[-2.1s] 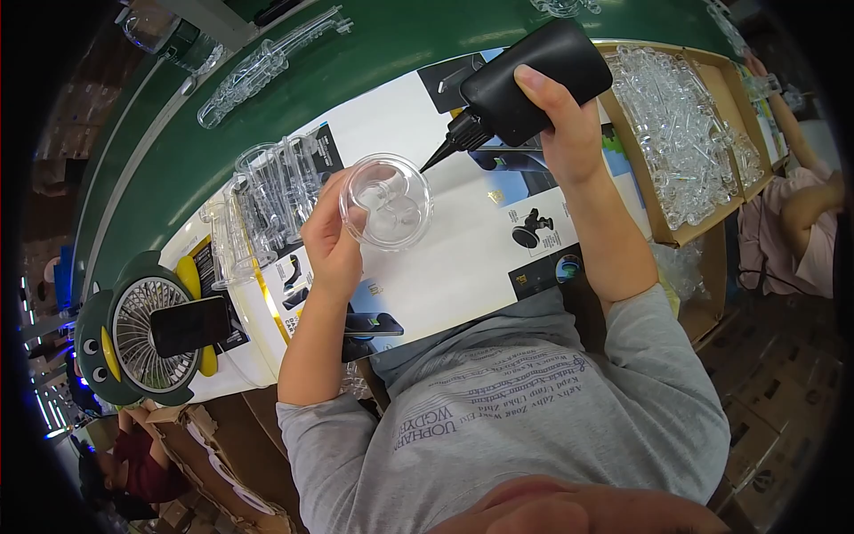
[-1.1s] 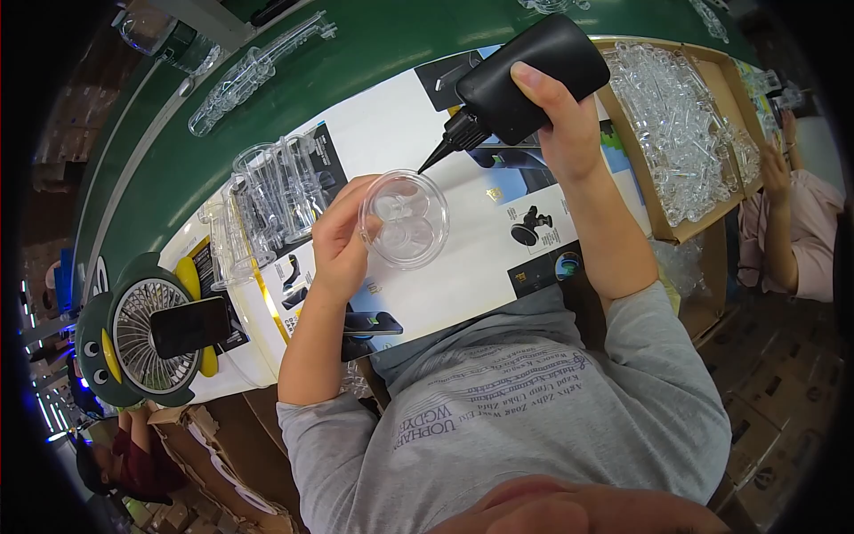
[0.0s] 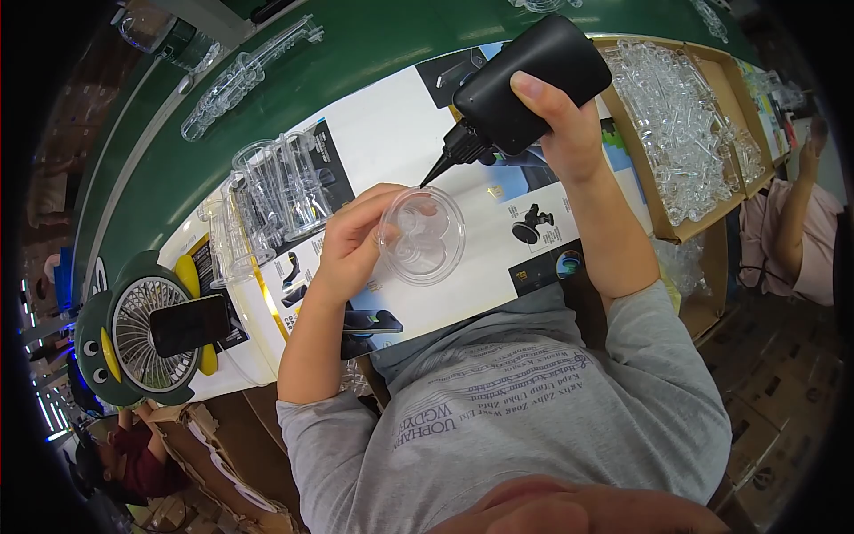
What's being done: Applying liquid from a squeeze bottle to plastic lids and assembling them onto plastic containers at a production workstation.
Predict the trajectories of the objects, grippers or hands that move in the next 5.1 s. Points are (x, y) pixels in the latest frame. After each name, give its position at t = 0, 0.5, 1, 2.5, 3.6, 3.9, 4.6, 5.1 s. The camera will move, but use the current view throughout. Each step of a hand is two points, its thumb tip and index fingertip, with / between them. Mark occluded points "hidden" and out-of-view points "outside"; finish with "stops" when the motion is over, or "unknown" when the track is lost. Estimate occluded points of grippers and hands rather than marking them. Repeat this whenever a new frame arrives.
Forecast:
black squeeze bottle: (530, 85) (527, 93) (523, 102) (490, 59) (428, 95) stops
clear plastic lid with legs: (420, 238) (426, 247) (431, 255) (414, 237) (380, 118) outside outside (418, 171)
clear figure-shaped plastic container: (544, 3) (544, 3) (544, 3) (544, 3) (544, 3) (544, 3) outside (266, 218)
left hand: (404, 230)/(419, 196) (406, 235)/(427, 208) (412, 239)/(432, 227) (403, 217)/(426, 205) (354, 174)/(327, 127) (353, 168)/(332, 124) (386, 184)/(393, 158) (299, 143)/(320, 111)
right hand: (516, 87)/(510, 68) (513, 99)/(508, 76) (508, 113)/(497, 85) (466, 70)/(471, 42) (396, 149)/(389, 94) (499, 0)/outside outside (428, 192)/(408, 157)

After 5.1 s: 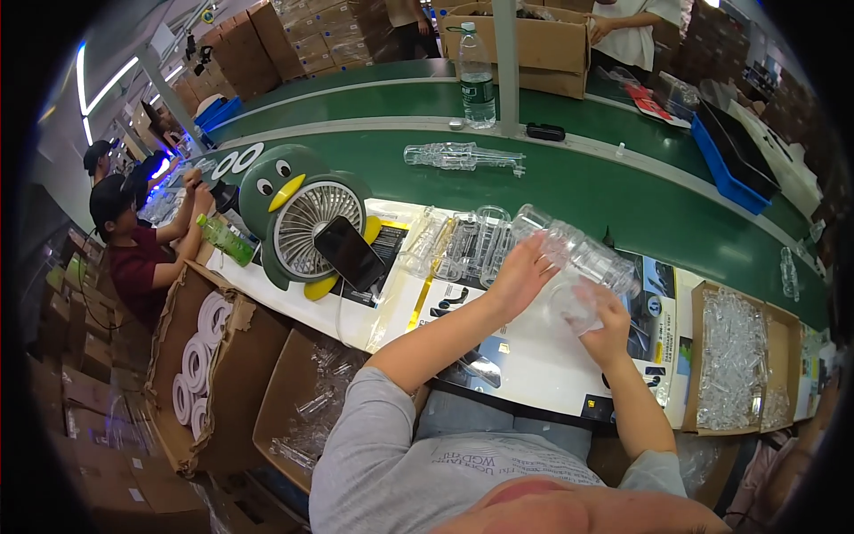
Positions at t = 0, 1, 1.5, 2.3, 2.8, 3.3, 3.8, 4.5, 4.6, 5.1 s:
clear plastic lid with legs: (579, 302) (647, 282) (643, 286) (616, 287) hidden hidden hidden (676, 216) (672, 216) (668, 219)
clear figure-shaped plastic container: (574, 250) (551, 224) (556, 227) (618, 223) (490, 270) (403, 278) (376, 282) (638, 195) (634, 198) (631, 198)
left hand: (541, 236)/(555, 230) (485, 155)/(525, 144) (495, 162)/(535, 148) (595, 235)/(590, 178) (574, 352)/(573, 243) (539, 371)/(549, 239) (536, 340)/(545, 219) (371, 166)/(342, 136) (350, 180)/(322, 150) (502, 213)/(497, 203)
right hand: (574, 318)/(581, 290) (560, 333)/(571, 299) (558, 336)/(567, 301) (561, 339)/(581, 294) (568, 353)/(584, 321) (570, 358)/(589, 327) (572, 353)/(592, 318) (683, 238)/(686, 213) (681, 237)/(682, 212) (672, 236)/(675, 210)

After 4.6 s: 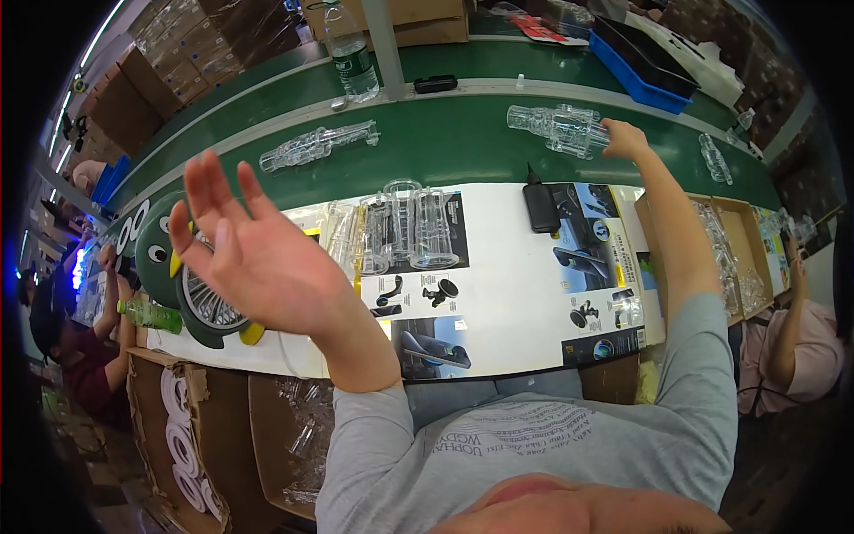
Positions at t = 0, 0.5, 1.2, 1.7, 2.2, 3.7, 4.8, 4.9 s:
black squeeze bottle: (540, 206) (540, 206) (542, 207) (593, 139) (654, 135) (661, 161) stops
clear figure-shaped plastic container: (552, 127) (549, 127) (563, 110) stops
clear plastic lid with legs: (432, 231) (432, 229) (484, 227) (479, 146) (452, 141) (467, 153) (483, 174) (484, 174)
left hand: (218, 225)/(180, 201) (412, 184)/(404, 174) (469, 236)/(497, 213) (477, 168)/(464, 141) (469, 166)/(450, 109) (496, 169)/(468, 121) (502, 178)/(479, 129) (500, 177)/(480, 129)
right hand: (609, 153)/(604, 128) (598, 153)/(595, 127) (553, 201)/(528, 198) (582, 153)/(595, 120) (671, 135)/(660, 111) (667, 159)/(656, 126) (658, 154)/(657, 122) (658, 154)/(658, 122)

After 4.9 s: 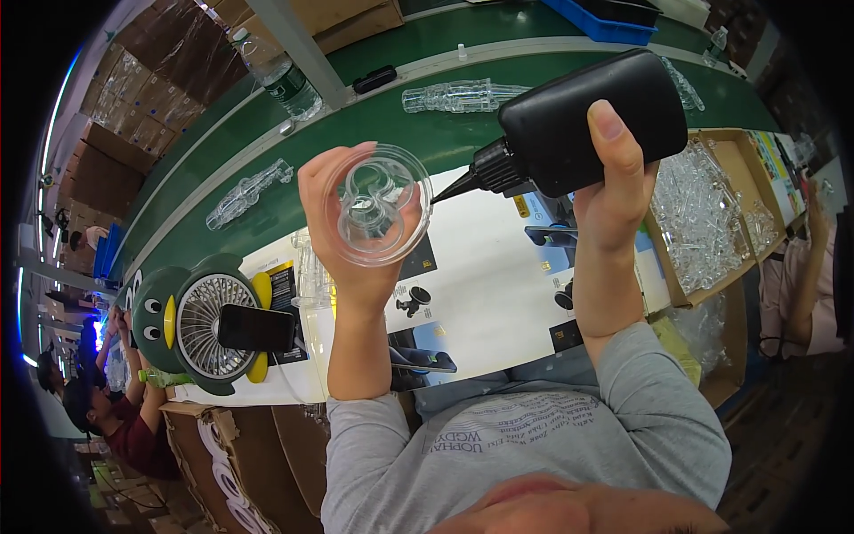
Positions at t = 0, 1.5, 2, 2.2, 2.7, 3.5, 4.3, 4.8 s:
black squeeze bottle: (590, 123) (612, 112) (614, 110) (612, 109) (614, 108) (608, 107) stops
clear plastic lid with legs: (376, 204) (396, 208) (401, 203) (399, 201) (404, 198) (407, 212) (406, 222) (417, 237)
left hand: (412, 192)/(364, 152) (440, 213)/(374, 165) (433, 219)/(380, 163) (428, 224)/(364, 162) (407, 222)/(375, 157) (382, 212)/(374, 162) (382, 223)/(385, 166) (395, 231)/(402, 179)
right hand: (587, 117)/(584, 70) (626, 100)/(631, 67) (627, 98)/(634, 70) (625, 97)/(630, 68) stops

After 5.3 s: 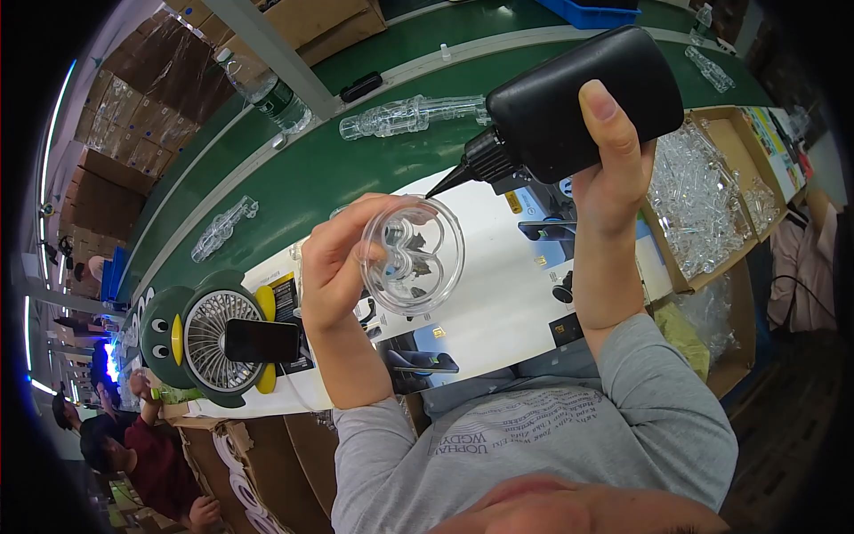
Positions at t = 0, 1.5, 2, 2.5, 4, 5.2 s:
black squeeze bottle: (580, 105) (559, 139) (553, 152) (564, 134) (505, 190) (505, 190)
clear plastic lid with legs: (410, 255) (432, 275) (436, 276) (429, 265) (492, 118) (588, 51)
clear figure-shaped plastic container: hidden (645, 72) (645, 72) (645, 72) (645, 72) (621, 51)
left hand: (385, 250)/(397, 201) (415, 262)/(431, 228) (420, 261)/(436, 231) (410, 253)/(422, 217) (415, 194)/(392, 158) (348, 180)/(355, 157)
right hand: (595, 96)/(596, 51) (550, 149)/(548, 107) (535, 172)/(533, 122) (550, 150)/(553, 105) (497, 157)/(496, 120) (604, 41)/(601, 46)

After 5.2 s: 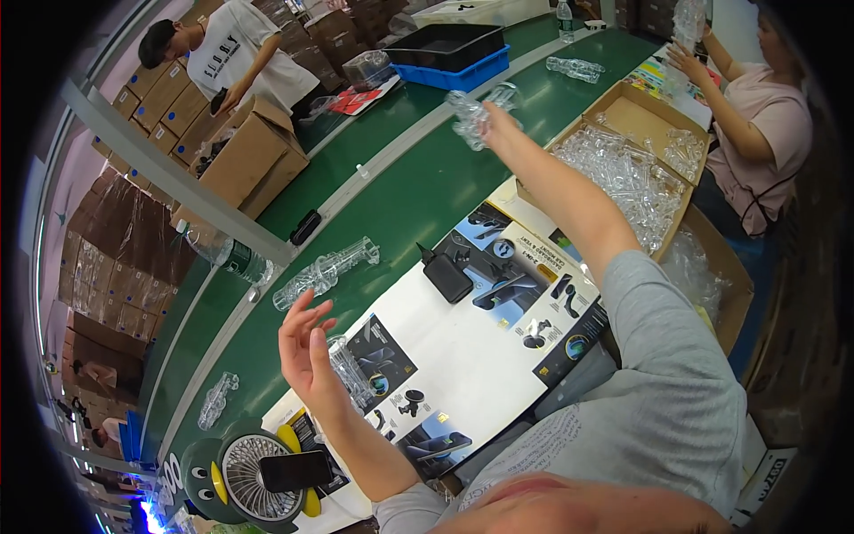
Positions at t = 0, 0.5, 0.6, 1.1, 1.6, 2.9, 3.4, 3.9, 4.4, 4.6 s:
clear plastic lid with legs: (471, 117) (333, 255) (333, 298) (361, 270) (368, 276) (367, 334) (375, 369) (377, 375) stops
clear figure-shaped plastic container: (495, 103) (277, 326) (273, 345) (230, 381) (242, 387) (254, 430) (269, 435) (259, 440) stops
left hand: (310, 330)/(309, 311) (263, 338)/(261, 307) (246, 348)/(254, 318) (208, 392)/(214, 361) (215, 394)/(216, 369) (208, 479)/(187, 425) (220, 512)/(190, 453) (227, 516)/(191, 449) (226, 511)/(193, 448) (232, 519)/(196, 454)
right hand: (480, 100)/(480, 106) (349, 265)/(328, 270) (340, 320)/(322, 312) (382, 317)/(359, 258) (401, 307)/(364, 248) (393, 345)/(358, 303) (397, 371)/(361, 344) (396, 381)/(359, 352) (392, 383)/(357, 356) (390, 375)/(358, 355)

